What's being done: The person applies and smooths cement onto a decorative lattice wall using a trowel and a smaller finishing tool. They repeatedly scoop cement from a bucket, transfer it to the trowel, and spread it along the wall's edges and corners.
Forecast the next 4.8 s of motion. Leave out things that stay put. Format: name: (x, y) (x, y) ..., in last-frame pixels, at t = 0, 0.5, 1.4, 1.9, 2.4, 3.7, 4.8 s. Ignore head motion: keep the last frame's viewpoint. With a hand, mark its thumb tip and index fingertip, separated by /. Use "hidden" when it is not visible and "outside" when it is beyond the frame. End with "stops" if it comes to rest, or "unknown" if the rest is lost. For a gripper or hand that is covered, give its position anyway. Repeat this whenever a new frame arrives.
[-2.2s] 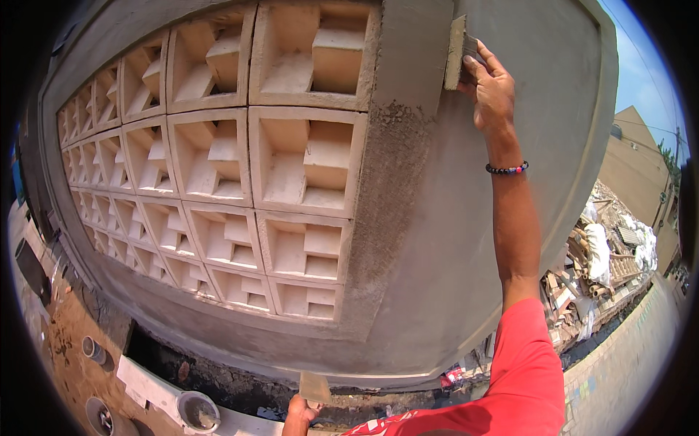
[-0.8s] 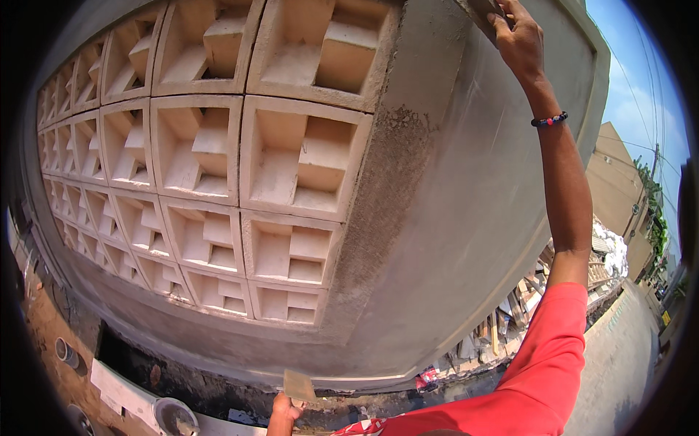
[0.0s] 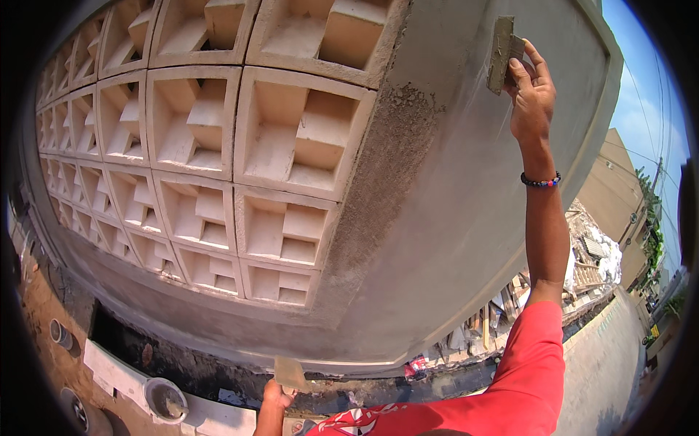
small rectangular finishing trowel: (503, 54) (466, 96) (454, 80) (446, 71) (397, 279) (299, 374) (357, 363)
large rectangular plastering float: (291, 375) (297, 373) (268, 380) (286, 391) (304, 394) (282, 383) (274, 355)
left hand: (281, 371)/(286, 368) (289, 371)/(293, 367) (257, 378)/(261, 375) (277, 390)/(280, 385) (295, 395)/(298, 390) (269, 385)/(273, 375) (262, 367)/(269, 352)
right hand: (513, 61)/(514, 44) (476, 103)/(480, 86) outside (456, 81)/(460, 64) (412, 278)/(399, 258) (312, 383)/(305, 362) (369, 355)/(349, 358)

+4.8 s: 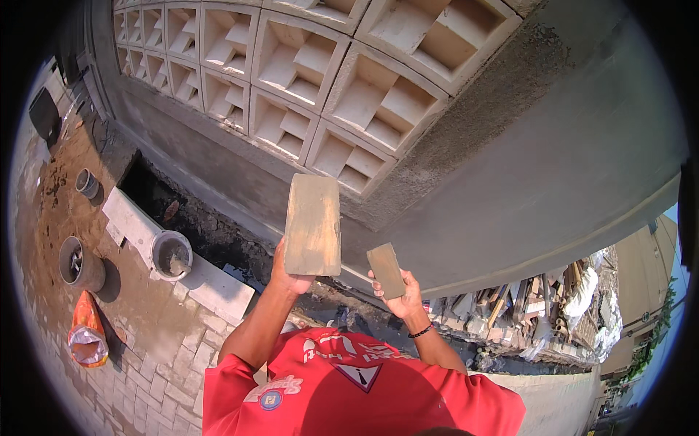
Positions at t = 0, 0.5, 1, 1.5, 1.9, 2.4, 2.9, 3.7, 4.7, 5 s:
small rectangular finishing trowel: (386, 270) (373, 258) (374, 227) (364, 260) (345, 255) (375, 150) (386, 183) (352, 232) (481, 144) (598, 23)
large rectangular plastering float: (313, 225) (305, 217) (322, 231) (311, 206) (330, 205) (315, 238) (277, 251) (214, 303) (206, 265) (221, 248)
left hand: (296, 232)/(309, 220) (288, 222)/(293, 203) (303, 232)/(308, 201) (299, 208)/(304, 190) (314, 195)/(323, 187) (301, 228)/(303, 211) (264, 249)/(268, 241) (205, 315)/(209, 301) (196, 259)/(204, 258) (215, 244)/(223, 243)
right hand: (401, 267)/(380, 262) (383, 279)/(386, 263) (389, 238)/(391, 238) (380, 269)/(381, 269) (365, 263)/(362, 263) (377, 176)/(381, 153) (410, 191)/(386, 170) (375, 230)/(338, 225) (474, 165)/(498, 156) (587, 20)/(616, 27)

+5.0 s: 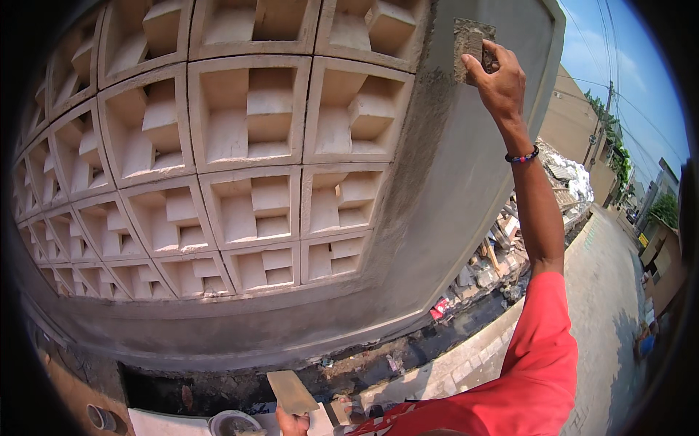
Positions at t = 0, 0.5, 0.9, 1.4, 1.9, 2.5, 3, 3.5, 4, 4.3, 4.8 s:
small rectangular finishing trowel: (473, 51) (449, 18) (447, 20) (445, 20) (446, 33) (438, 56) (445, 6) (463, 119) (491, 22) (472, 46) (433, 97)
large rectangular plastering float: (292, 392) (300, 377) (289, 381) (287, 379) (278, 386) (293, 379) (280, 382) (296, 382) (290, 365) (295, 356) (299, 345)
left hand: (284, 394)/(289, 388) (290, 378)/(294, 371) (280, 381)/(284, 375) (277, 381)/(280, 375) (268, 385)/(271, 379) (283, 381)/(286, 374) (270, 384)/(273, 378) (284, 382)/(289, 377) (279, 368)/(283, 361) (283, 358)/(287, 352) (285, 350)/(289, 344)
right hand: (467, 57)/(484, 43) (436, 18)/(455, 4) (437, 19)/(462, 6) (425, 25)/(448, 16) (428, 42)/(452, 31) (419, 67)/(441, 55) (426, 14)/(450, 4) (476, 112)/(471, 108) (496, 18)/(498, 14) outside (449, 95)/(444, 79)

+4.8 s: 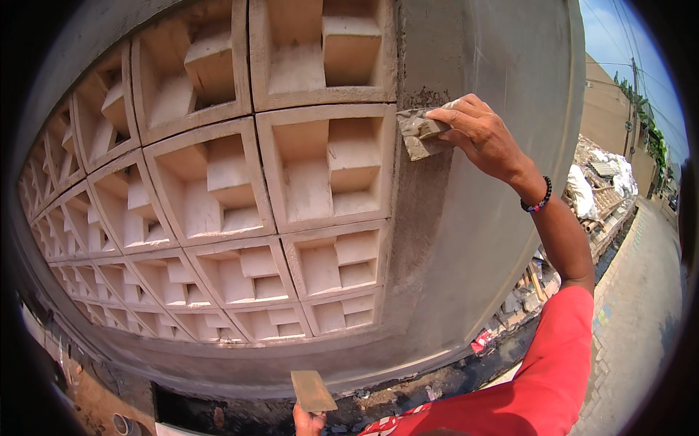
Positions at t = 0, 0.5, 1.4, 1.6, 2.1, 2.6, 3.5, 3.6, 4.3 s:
small rectangular finishing trowel: (426, 129) (392, 226) (338, 350) (320, 394) (385, 433) outside outside outside outside
large rectangular plastering float: (313, 391) (317, 392) (296, 420) outside outside outside outside outside outside
left hand: (299, 395)/(304, 389) (306, 395)/(310, 389) (286, 430)/(293, 418) outside outside outside outside outside outside
right hand: (449, 122)/(435, 101) outside (348, 347)/(330, 341) (329, 391)/(316, 387) (389, 430)/(386, 430) outside outside outside outside

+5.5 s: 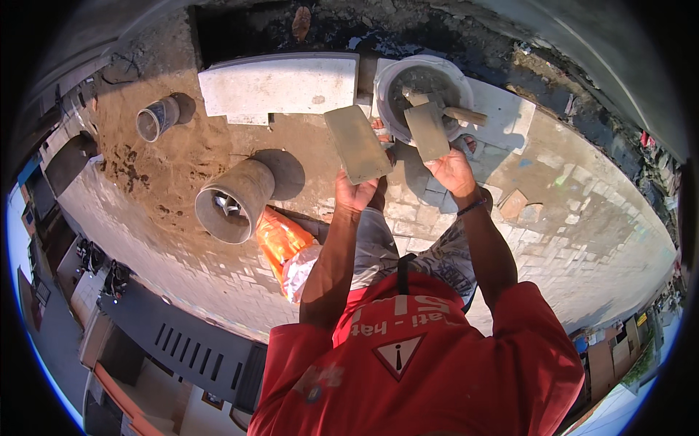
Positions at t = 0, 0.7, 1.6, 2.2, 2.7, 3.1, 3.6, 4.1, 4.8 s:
small rectangular finishing trowel: (427, 132) (415, 167) (378, 174) (385, 202) (390, 202) (391, 204) (396, 204) (400, 198) hidden
large rectangular plastering float: (357, 144) (367, 171) (325, 176) (335, 199) (343, 199) (345, 199) (352, 198) (353, 192) (402, 222)
wooden-handled mortar trowel: (450, 111) (450, 111) (448, 109) (439, 104) (430, 105) (425, 106) (423, 108) (436, 122) (498, 306)
left hand: (348, 159)/(363, 146) (348, 184)/(374, 165) (314, 193)/(329, 179) (314, 209)/(328, 196) (319, 204)/(333, 193) (319, 205)/(334, 189) (324, 208)/(340, 187) (327, 196)/(344, 180) (366, 187)/(422, 159)
right hand: (439, 147)/(429, 136) (424, 185)/(413, 176) (469, 126)/(472, 109) (456, 126)/(455, 116) (445, 126)/(445, 121) (443, 129)/(444, 122) (443, 132)/(441, 118) (470, 159)/(465, 142) (558, 269)/(583, 263)

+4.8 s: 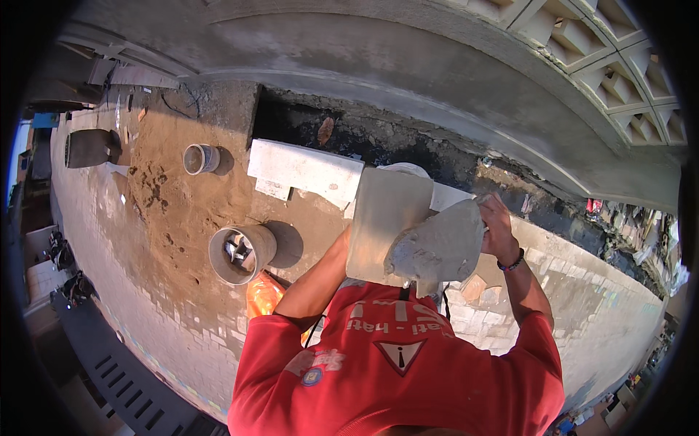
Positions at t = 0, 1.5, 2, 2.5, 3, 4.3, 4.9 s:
small rectangular finishing trowel: hidden (341, 251) (380, 257) (475, 273) (541, 299) (636, 228) (633, 233)
large rectangular plastering float: (388, 226) (292, 239) (339, 233) (452, 234) (518, 252) (600, 166) (646, 150)
wooden-handled mortar trowel: (439, 246) (412, 204) (410, 202) hidden hidden hidden hidden
left hand: (374, 200)/(399, 197) (275, 233)/(297, 222) (327, 216)/(352, 215) (444, 212)/(464, 224) (514, 233)/(529, 249) (603, 151)/(607, 166) (646, 135)/(642, 157)
right hand: (468, 227)/(469, 206) (419, 223)/(420, 224) (407, 215)/(397, 215) (501, 269)/(488, 256) (541, 313)/(541, 296) (632, 245)/(637, 224) (639, 244)/(632, 243)

